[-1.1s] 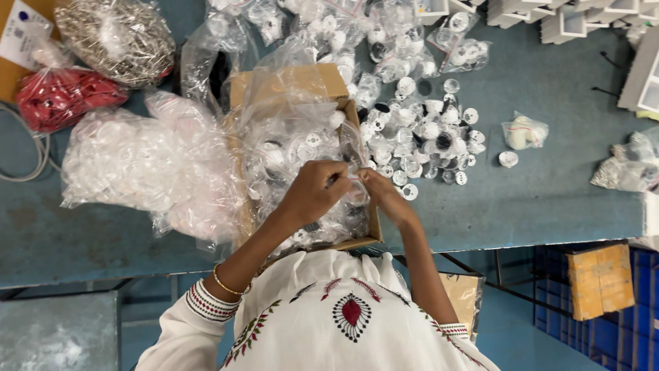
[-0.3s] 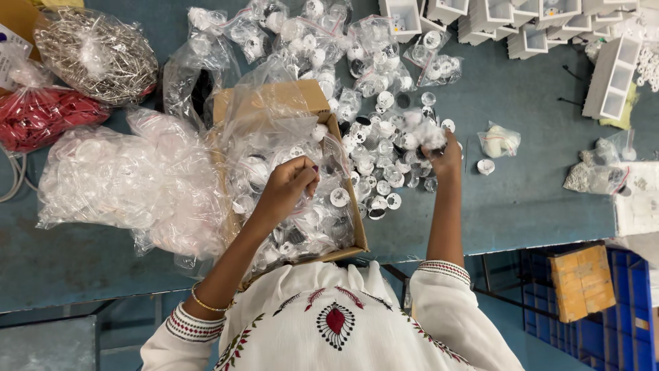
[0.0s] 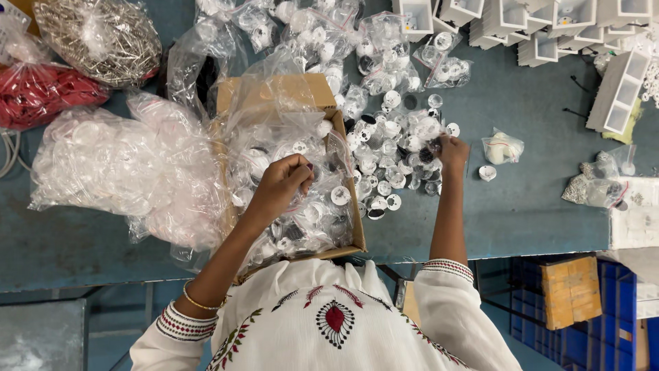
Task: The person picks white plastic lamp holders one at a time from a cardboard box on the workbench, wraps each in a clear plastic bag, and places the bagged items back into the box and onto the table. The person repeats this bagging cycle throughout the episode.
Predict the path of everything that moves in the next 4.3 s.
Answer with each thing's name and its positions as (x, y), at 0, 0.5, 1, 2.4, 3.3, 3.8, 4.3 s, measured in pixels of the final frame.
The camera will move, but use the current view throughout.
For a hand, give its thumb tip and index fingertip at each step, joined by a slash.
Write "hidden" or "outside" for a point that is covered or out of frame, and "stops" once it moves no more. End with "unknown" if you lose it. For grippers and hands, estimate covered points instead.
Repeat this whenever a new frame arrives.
small clear zip bag of lamp holders: (424, 132) (436, 126) (448, 119) hidden hidden hidden hidden
small clear zip bag of lamp holders: hidden hidden hidden (373, 123) (325, 205) (318, 218) (318, 225)
left hand: (308, 169)/(309, 180) (310, 167)/(309, 178) (322, 174)/(319, 183) (321, 172)/(330, 163) (315, 189)/(317, 189) (319, 205)/(316, 206) (320, 210)/(313, 214)
right hand: (441, 125)/(435, 130) (460, 108)/(457, 128) (476, 123)/(483, 126) (392, 103)/(385, 103) (339, 183)/(343, 174) (326, 191)/(324, 200) (326, 197)/(323, 208)

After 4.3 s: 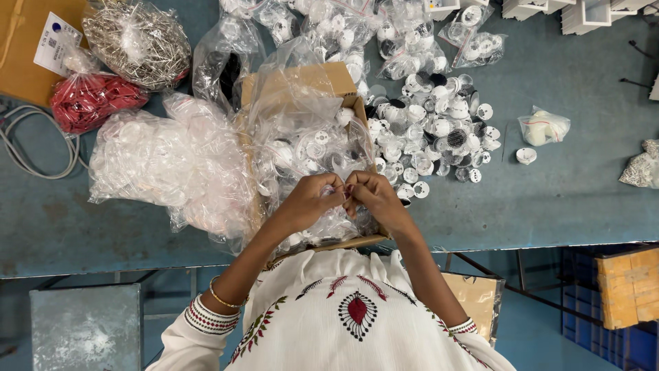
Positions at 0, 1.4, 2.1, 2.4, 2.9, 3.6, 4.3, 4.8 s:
small clear zip bag of lamp holders: (342, 213) (343, 183) (396, 181) (436, 123) (453, 112) (468, 107) (478, 100) (358, 132)
left hand: (344, 198)/(337, 202) (322, 178)/(317, 185) (380, 161)/(377, 169) (355, 149)/(354, 156) (327, 163)/(325, 172) (323, 160)/(322, 168) (330, 157)/(339, 155) (348, 144)/(353, 136)
right hand: (349, 185)/(346, 196) (361, 189)/(369, 194) (406, 167)/(380, 165) (469, 133)/(451, 121) (477, 116)/(470, 117) (497, 105)/(494, 111) (507, 104)/(509, 112) (368, 143)/(355, 140)

